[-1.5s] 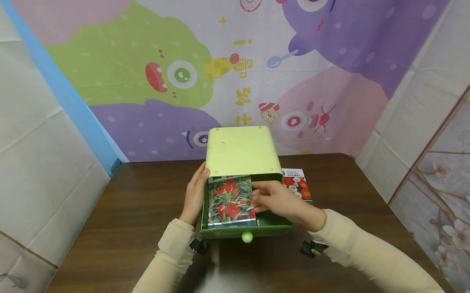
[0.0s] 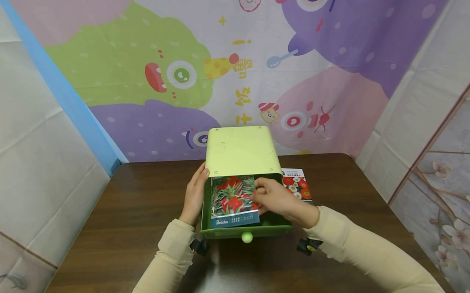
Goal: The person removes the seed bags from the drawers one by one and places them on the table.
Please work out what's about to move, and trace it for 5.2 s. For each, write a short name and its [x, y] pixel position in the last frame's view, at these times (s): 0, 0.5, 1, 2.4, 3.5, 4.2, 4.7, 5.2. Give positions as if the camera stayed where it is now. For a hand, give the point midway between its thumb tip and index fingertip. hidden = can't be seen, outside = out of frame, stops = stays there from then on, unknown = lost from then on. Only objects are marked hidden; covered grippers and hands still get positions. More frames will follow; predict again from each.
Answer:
red flower seed packet: [234, 199] [238, 200] [242, 210] [291, 153] [320, 160] [321, 179] [322, 185] [322, 186]
right hand: [249, 193] [253, 193] [255, 202] [302, 156] [330, 164] [331, 181] [332, 186] [335, 188]

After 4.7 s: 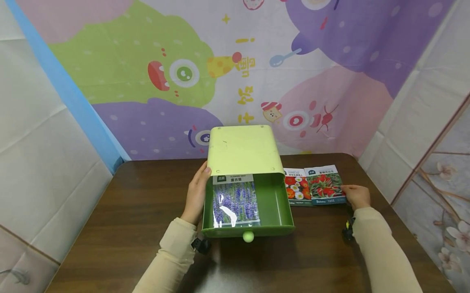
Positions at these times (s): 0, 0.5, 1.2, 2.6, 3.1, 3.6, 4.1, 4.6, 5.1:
right hand: [335, 186] [337, 188] [340, 188] [290, 158] [255, 186] [243, 200] stops

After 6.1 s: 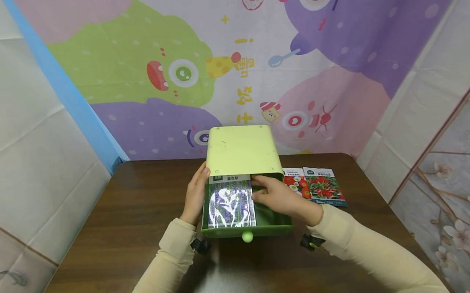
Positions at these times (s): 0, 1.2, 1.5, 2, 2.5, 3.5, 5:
lavender seed packet: [231, 201] [232, 201] [234, 200] [237, 199] [240, 209] [272, 170] [347, 168]
right hand: [249, 183] [247, 198] [250, 193] [249, 189] [254, 201] [284, 167] [354, 171]

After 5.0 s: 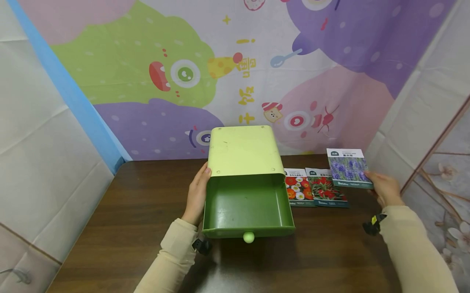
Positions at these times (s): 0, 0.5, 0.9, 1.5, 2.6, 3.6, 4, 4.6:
lavender seed packet: [349, 168] [350, 182] [350, 185] [349, 184] [347, 188] stops
right hand: [356, 171] [356, 181] [360, 184] [360, 188] [371, 193] [317, 160] [289, 171] [260, 221]

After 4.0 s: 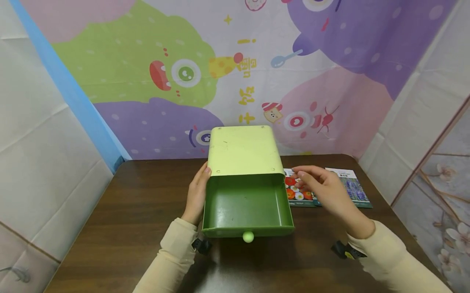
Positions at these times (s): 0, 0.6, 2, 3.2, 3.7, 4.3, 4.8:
green drawer with round knob: [248, 208] [248, 208] [247, 208] [247, 192] [246, 186] [247, 182] [247, 181]
right hand: [289, 171] [260, 221] [243, 239] [241, 204] [241, 194] [240, 189] [242, 189]

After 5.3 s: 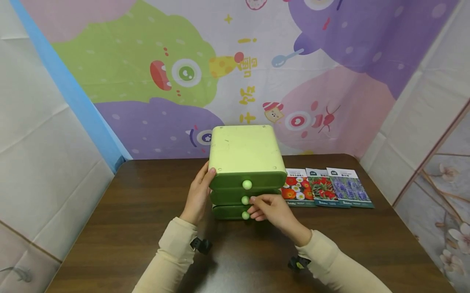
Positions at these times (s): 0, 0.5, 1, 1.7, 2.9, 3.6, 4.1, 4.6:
green drawer with round knob: [246, 197] [246, 197] [246, 197] [247, 201] [249, 218] [249, 225] stops
right hand: [246, 199] [244, 203] [241, 202] [241, 210] [245, 241] [245, 255] [244, 260] [246, 264]

